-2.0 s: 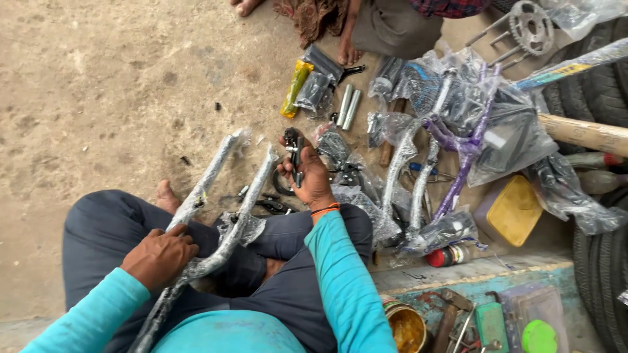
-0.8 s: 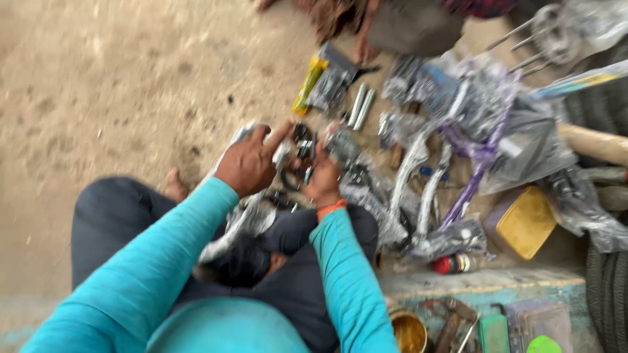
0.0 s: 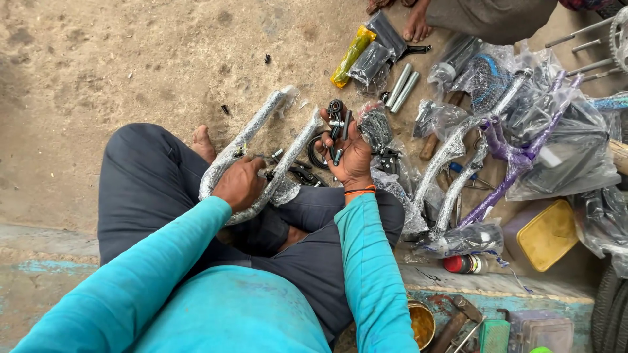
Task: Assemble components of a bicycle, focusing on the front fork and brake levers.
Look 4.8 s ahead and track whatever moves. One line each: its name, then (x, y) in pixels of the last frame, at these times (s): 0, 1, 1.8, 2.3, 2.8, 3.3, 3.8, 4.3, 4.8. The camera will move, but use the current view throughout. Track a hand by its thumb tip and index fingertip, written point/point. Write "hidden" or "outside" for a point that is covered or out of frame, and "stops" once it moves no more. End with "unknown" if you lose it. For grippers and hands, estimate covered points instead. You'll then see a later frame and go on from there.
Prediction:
plastic-wrapped bicycle fork: (208, 211) (208, 211) (244, 185) (235, 186) (242, 185) (245, 185) (246, 189) (245, 191) (233, 192)
black brake arm: (337, 127) (335, 131) (325, 150) (306, 143) (307, 146) (307, 146) (302, 149) (303, 150) (303, 156)
left hand: (264, 181)/(263, 163) (242, 198)/(223, 171) (249, 159)/(254, 164) (241, 158)/(245, 154) (248, 157)/(249, 152) (250, 157)/(254, 152) (252, 160)/(255, 158) (252, 160)/(255, 155) (238, 160)/(250, 150)
right hand: (357, 122)/(340, 104) (355, 124)/(334, 110) (332, 154)/(332, 132) (304, 158)/(312, 129) (299, 160)/(310, 128) (300, 160)/(310, 128) (296, 164)/(305, 132) (295, 165)/(304, 133) (296, 170)/(302, 140)

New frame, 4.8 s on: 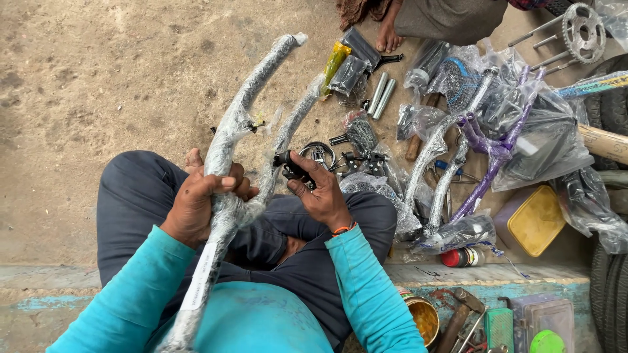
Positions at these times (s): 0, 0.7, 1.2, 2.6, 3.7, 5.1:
plastic-wrapped bicycle fork: (229, 211) (235, 220) (248, 227) (299, 241) (265, 202) hidden
black brake arm: (293, 169) (283, 178) (278, 181) hidden (312, 163) hidden
left hand: (231, 179)/(242, 169) (237, 193)/(238, 191) (262, 205)/(264, 200) (329, 170)/(332, 163) (313, 174)/(309, 150) unknown
right hand: (288, 184)/(291, 154) (273, 190)/(278, 164) (276, 186)/(270, 164) (387, 151)/(347, 111) (355, 132)/(329, 117) (406, 344)/(410, 350)

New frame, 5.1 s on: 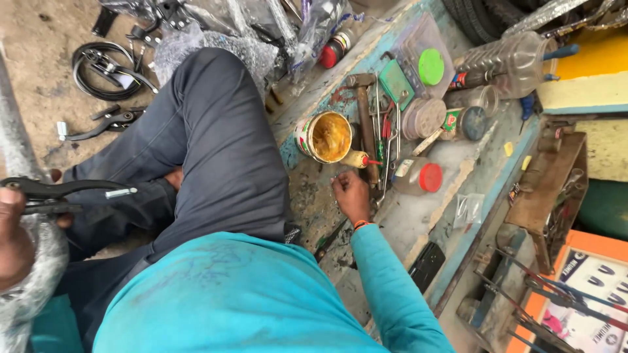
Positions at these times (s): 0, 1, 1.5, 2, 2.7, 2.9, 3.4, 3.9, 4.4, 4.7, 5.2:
plastic-wrapped bicycle fork: hidden (11, 307) (59, 298) (56, 300) (55, 296) (54, 294) (62, 290) (66, 288) (72, 289) (74, 288) (83, 279)
black brake arm: hidden (49, 182) (95, 189) (82, 190) (89, 185) (87, 184) (97, 183) stops
small metal washer: hidden hidden hidden hidden hidden (230, 84) (230, 88) hidden hidden hidden (67, 181)
small silver bolt: hidden hidden hidden hidden hidden hidden hidden hidden (229, 98) (173, 101) (66, 181)
right hand: (333, 181)/(340, 180) (361, 186)/(364, 181) (366, 185)/(370, 183) (409, 172)/(412, 165) (233, 87)/(232, 80) (246, 78)/(241, 70) (230, 80)/(227, 76) (243, 93)/(236, 90) (230, 102)/(228, 92) (175, 108)/(172, 97) (73, 180)/(66, 174)

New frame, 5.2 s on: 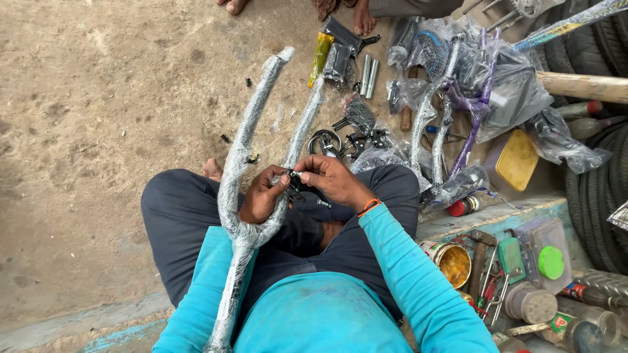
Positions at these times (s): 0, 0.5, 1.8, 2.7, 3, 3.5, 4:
plastic-wrapped bicycle fork: (247, 235) (252, 235) (255, 235) (243, 236) (240, 238) (227, 237) (223, 235)
black brake arm: (301, 187) (300, 185) (299, 186) (293, 188) (289, 186) (287, 178) hidden
left hand: (286, 177)/(292, 177) (290, 177)/(294, 176) (291, 175)/(295, 178) (288, 177)/(290, 179) (285, 178)/(288, 180) (276, 177)/(278, 177) (273, 174)/(274, 179)
right hand: (302, 176)/(297, 171) (305, 171)/(299, 169) (300, 180)/(306, 173) (294, 176)/(306, 180) (296, 177)/(306, 176) (286, 179)/(303, 185) (297, 173)/(302, 174)

